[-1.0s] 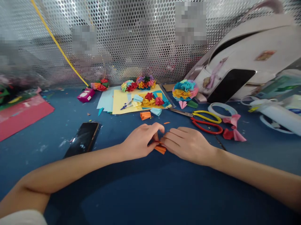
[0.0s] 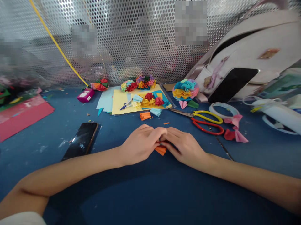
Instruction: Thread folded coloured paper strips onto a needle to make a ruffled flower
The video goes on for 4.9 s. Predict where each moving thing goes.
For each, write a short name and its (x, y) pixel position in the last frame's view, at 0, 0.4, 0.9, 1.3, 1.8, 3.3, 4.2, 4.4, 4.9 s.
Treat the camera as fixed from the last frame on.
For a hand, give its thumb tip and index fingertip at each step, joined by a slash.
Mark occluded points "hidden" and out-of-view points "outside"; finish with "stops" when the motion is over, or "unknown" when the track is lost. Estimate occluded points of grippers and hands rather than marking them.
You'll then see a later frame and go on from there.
orange folded paper flower: (161, 150) (159, 153) (157, 139) (157, 138) (156, 139) (165, 146) (161, 139) (160, 138) (161, 135)
thin metal needle: hidden hidden (171, 129) (170, 150) stops
left hand: (158, 140)/(166, 136) (156, 148)/(163, 133) (152, 135)/(159, 135) (150, 137)/(154, 136) (153, 136)/(155, 135) (158, 149)/(162, 139) (154, 139)/(160, 134) (155, 138)/(160, 134) (156, 137)/(156, 130)
right hand: (162, 141)/(162, 143) (162, 143)/(165, 149) (180, 119)/(186, 132) (169, 137)/(161, 129) (167, 144)/(155, 135) (166, 139)/(164, 140) (171, 136)/(167, 131) (170, 137)/(166, 134) (167, 139)/(166, 139)

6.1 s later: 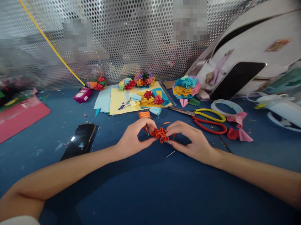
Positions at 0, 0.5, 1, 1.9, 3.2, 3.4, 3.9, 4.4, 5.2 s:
orange folded paper flower: (160, 134) (161, 133) (160, 143) (162, 148) (162, 147) (161, 147) (159, 145) (161, 144) (160, 147)
left hand: (155, 137)/(156, 131) (155, 137)/(156, 131) (154, 132)/(158, 135) (160, 145)/(162, 145) (158, 144)/(160, 145) (159, 143)/(160, 144) (156, 140)/(161, 139) (158, 145)/(163, 138) (160, 148)/(163, 141)
right hand: (168, 139)/(166, 137) (170, 137)/(168, 136) (169, 141)/(167, 143) (168, 138)/(164, 136) (162, 146)/(162, 144) (159, 144)/(165, 145) (160, 142)/(166, 145) (161, 141)/(167, 144) (160, 143)/(166, 147)

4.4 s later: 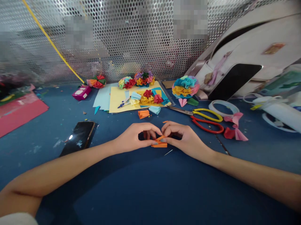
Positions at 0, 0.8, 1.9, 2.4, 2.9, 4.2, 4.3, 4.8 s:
orange folded paper flower: (159, 142) (159, 145) (159, 146) (158, 143) (158, 143) (154, 138) (155, 138) (158, 149)
thin metal needle: (168, 153) (168, 153) (168, 153) (168, 153) (168, 153) (165, 151) (165, 154) (166, 142)
left hand: (157, 143)/(162, 136) (159, 145)/(162, 138) (160, 142)/(158, 138) (159, 138)/(155, 136) (158, 137)/(157, 138) (151, 131)/(155, 132) (152, 132)/(156, 133) (158, 139)/(162, 141)
right hand: (160, 138)/(166, 142) (159, 141)/(165, 145) (159, 143)/(166, 147) (159, 141)/(166, 145) (159, 141)/(166, 146) (174, 142)/(174, 146) (174, 143)/(174, 148) (172, 139)/(172, 139)

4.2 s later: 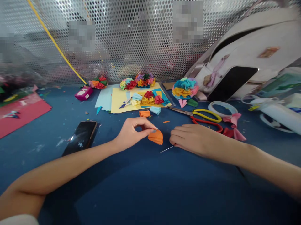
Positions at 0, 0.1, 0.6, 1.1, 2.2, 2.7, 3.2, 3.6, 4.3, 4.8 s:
orange folded paper flower: (156, 136) (156, 137) (159, 147) (161, 147) (157, 150) (158, 147) (162, 146) (160, 150) (161, 144) (161, 144)
thin metal needle: (166, 149) (166, 151) (168, 139) hidden (164, 137) (164, 139) hidden hidden hidden hidden
left hand: (153, 130)/(156, 131) (153, 130)/(157, 131) (159, 137)/(163, 139) (162, 139)/(165, 140) (161, 138)/(158, 142) (162, 141)/(158, 142) (162, 139)/(160, 140) (161, 141)/(161, 144) (158, 137)/(161, 140) (159, 139)/(160, 140)
right hand: (175, 140)/(175, 145) (175, 142)/(174, 146) (173, 137)/(173, 137) (173, 133)/(171, 135) (172, 132)/(171, 135) (170, 136)/(169, 140) (167, 133)/(165, 139) (164, 137)/(163, 139) (166, 136)/(166, 139) (165, 136)/(166, 139)

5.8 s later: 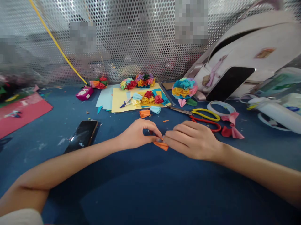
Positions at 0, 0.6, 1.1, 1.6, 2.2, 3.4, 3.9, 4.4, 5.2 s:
orange folded paper flower: (161, 145) (160, 141) (161, 142) (160, 136) (161, 136) (163, 142) (163, 145) (165, 141) (159, 135)
thin metal needle: (170, 136) (169, 138) (168, 134) (166, 129) (171, 153) stops
left hand: (159, 139)/(162, 141) (159, 138)/(159, 139) (156, 136)/(157, 138) (153, 135)/(156, 136) (151, 135)/(155, 135) (157, 138)/(160, 139) (160, 139)/(163, 140) (157, 140)/(160, 139) (152, 135)/(155, 133)
right hand: (166, 139)/(167, 141) (166, 136)/(168, 140) (166, 135)/(168, 139) (173, 125)/(173, 129) (167, 135)/(165, 131) (167, 137)/(162, 138) (165, 138)/(164, 138) (168, 133)/(165, 135) (164, 151)/(158, 126)

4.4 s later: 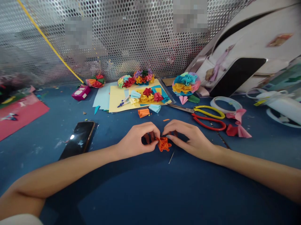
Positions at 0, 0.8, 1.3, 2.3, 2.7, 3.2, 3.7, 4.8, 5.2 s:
orange folded paper flower: (164, 144) (158, 137) (158, 139) (162, 140) (159, 138) (161, 139) (162, 139) (162, 141) (164, 142)
left hand: (156, 142)/(159, 142) (150, 137)/(153, 135) (151, 137)/(153, 135) (154, 134)/(159, 136) (155, 134)/(158, 134) (156, 138)/(159, 138) (158, 136)/(160, 137) stops
right hand: (167, 135)/(164, 137) (164, 154)/(156, 128) (164, 151)/(152, 130) (170, 139)/(161, 125) (171, 134)/(163, 127) (159, 138)/(163, 139) (160, 136)/(167, 139) (163, 136)/(164, 136) (164, 136)/(164, 137)

